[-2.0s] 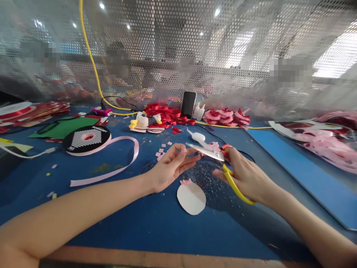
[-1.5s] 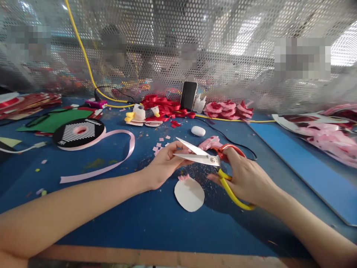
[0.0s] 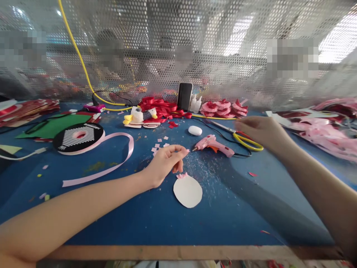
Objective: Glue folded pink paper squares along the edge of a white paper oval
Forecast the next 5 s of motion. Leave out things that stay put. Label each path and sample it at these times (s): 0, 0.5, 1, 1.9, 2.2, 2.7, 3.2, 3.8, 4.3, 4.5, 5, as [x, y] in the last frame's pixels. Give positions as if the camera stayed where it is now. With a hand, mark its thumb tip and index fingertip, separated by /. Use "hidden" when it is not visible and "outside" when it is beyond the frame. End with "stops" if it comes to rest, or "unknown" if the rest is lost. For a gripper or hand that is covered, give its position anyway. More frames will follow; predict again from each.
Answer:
small pink paper square: [187, 151] [192, 160] [195, 162] [188, 175] stops
small pink paper square: hidden hidden hidden hidden hidden hidden hidden hidden hidden [165, 155] [178, 152]
left hand: [189, 149]/[187, 155] [194, 160]/[191, 165] [195, 160]/[195, 167] [182, 189]/[182, 171] [180, 189]/[182, 172] [180, 188]/[182, 173] [181, 189]/[182, 173] [175, 149]/[173, 157] [165, 151]/[164, 151] [164, 155]/[164, 155] [175, 153]/[172, 156]
right hand: [235, 121]/[236, 130] [197, 164]/[195, 161] [201, 162]/[200, 163] [193, 174]/[192, 176] [191, 173]/[190, 175] [192, 172]/[189, 175] [195, 175]/[195, 179] [197, 174]/[196, 179] [211, 149]/[211, 153] [212, 147]/[213, 153] [207, 151]/[207, 156]

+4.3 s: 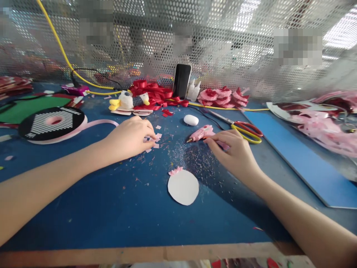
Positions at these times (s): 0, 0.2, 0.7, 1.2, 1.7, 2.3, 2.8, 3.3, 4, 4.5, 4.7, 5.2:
pink hot glue gun: [206, 133] [206, 133] [206, 133] [206, 133] [206, 133] [205, 131] [196, 137] [196, 137] [197, 135] [206, 128] [201, 134] [198, 135]
small pink paper square: hidden [157, 146] [171, 143] [186, 154] [181, 158] [176, 158] [177, 159] [177, 158] [177, 158] [182, 155] [185, 152] [187, 154]
left hand: [157, 141]/[156, 141] [155, 145]/[155, 146] [167, 144]/[164, 148] [181, 156]/[182, 151] [178, 157]/[175, 161] [173, 156]/[172, 158] [173, 156]/[172, 158] [173, 156]/[173, 158] [173, 156]/[173, 158] [178, 153]/[176, 156] [180, 152]/[179, 157] [183, 154]/[181, 157]
right hand: [209, 140]/[208, 145] [209, 138]/[210, 144] [204, 142]/[203, 148] [190, 154]/[191, 161] [194, 151]/[193, 152] [205, 142]/[212, 137] [200, 148]/[203, 143] [202, 147]/[201, 143] [206, 143]/[201, 136] [207, 139]/[211, 121] [203, 141]/[204, 129] [191, 155]/[190, 160]

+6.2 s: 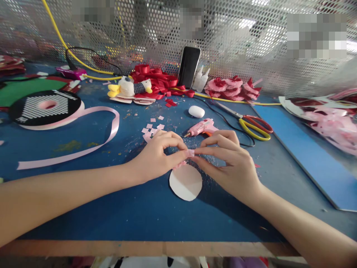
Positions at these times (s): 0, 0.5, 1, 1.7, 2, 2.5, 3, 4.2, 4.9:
small pink paper square: [191, 153] [193, 152] [197, 153] [195, 156] [195, 154] [197, 155] [196, 156] [198, 159] [192, 153]
left hand: [191, 152]/[187, 161] [188, 153]/[188, 161] [194, 157]/[192, 158] [192, 155]/[190, 158] [189, 156]/[194, 158] [194, 151]/[192, 153] [195, 156]/[194, 157] [197, 159]/[194, 162] [194, 155]/[189, 147]
right hand: [195, 154]/[194, 155] [199, 154]/[198, 157] [202, 154]/[201, 160] [199, 156]/[198, 160] [199, 156]/[198, 158] [201, 156]/[200, 157] [199, 156]/[200, 159] [200, 158]/[198, 160] [205, 154]/[204, 156]

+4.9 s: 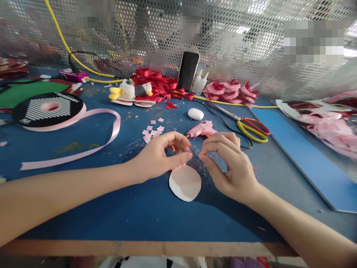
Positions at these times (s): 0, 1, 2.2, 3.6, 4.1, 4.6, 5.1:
pink hot glue gun: [206, 129] [206, 129] [206, 129] [206, 129] [205, 127] [200, 132] [198, 134]
small pink paper square: [191, 154] [190, 155] [187, 148] [182, 140] [180, 136] stops
left hand: [193, 156]/[188, 148] [192, 155]/[177, 147] [187, 149]/[174, 142] [183, 142]/[168, 135] [180, 136]/[165, 134] [178, 136]/[166, 134] [179, 139]/[167, 134]
right hand: [204, 155]/[202, 157] [195, 158]/[195, 152] [204, 145]/[198, 135] [202, 147]/[206, 143] [207, 137]/[212, 132] [205, 142]/[208, 139] [204, 142]/[204, 138]

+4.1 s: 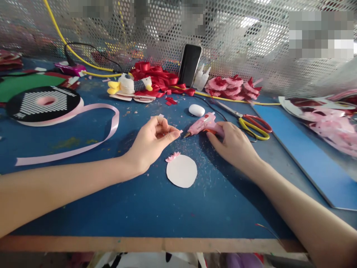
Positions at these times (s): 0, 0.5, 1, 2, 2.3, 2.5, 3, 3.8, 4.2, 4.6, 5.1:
pink hot glue gun: [207, 123] [202, 129] [200, 130] [205, 130] [206, 136] [215, 121] [213, 124] stops
small pink paper square: [181, 132] [178, 132] [180, 133] [179, 133] [179, 133] [183, 135] [186, 139] [192, 151] [187, 154] [182, 156] [181, 156]
left hand: [181, 132]/[166, 130] [178, 132]/[167, 130] [180, 135]/[168, 130] [179, 134]/[168, 130] [180, 135]/[167, 130] [183, 136]/[171, 132] [185, 140]/[176, 137] [190, 150]/[180, 141] [183, 172]/[177, 149] stops
right hand: [208, 134]/[213, 128] [206, 138]/[209, 136] [205, 139]/[206, 135] [213, 138]/[207, 126] [218, 140]/[210, 127] [219, 132]/[223, 115] [196, 159]/[191, 153] [197, 151]/[194, 153] [192, 152]/[188, 154] [186, 154]/[183, 158] [185, 154]/[184, 159]

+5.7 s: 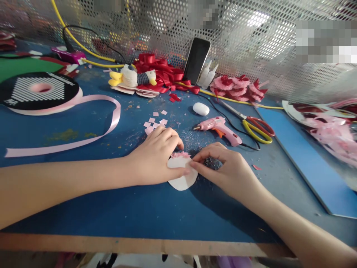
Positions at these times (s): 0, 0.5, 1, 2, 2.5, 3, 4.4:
white paper oval: [182, 173] [183, 173] [183, 171] [188, 185] stops
small pink paper square: [189, 156] [188, 155] [187, 164] stops
small pink paper square: hidden hidden hidden [166, 124] [172, 119] [195, 145] [184, 149]
left hand: [189, 173]/[180, 153] [187, 169]/[180, 160] [187, 166]/[180, 158] [167, 125]/[165, 128] [171, 120]/[169, 122] [195, 146]/[193, 146] [180, 147]/[177, 153]
right hand: [193, 163]/[194, 164] [193, 158]/[191, 159] [194, 159]/[192, 163] [207, 147]/[202, 153] [208, 146]/[202, 152] [197, 149]/[195, 154] [215, 134]/[222, 128]

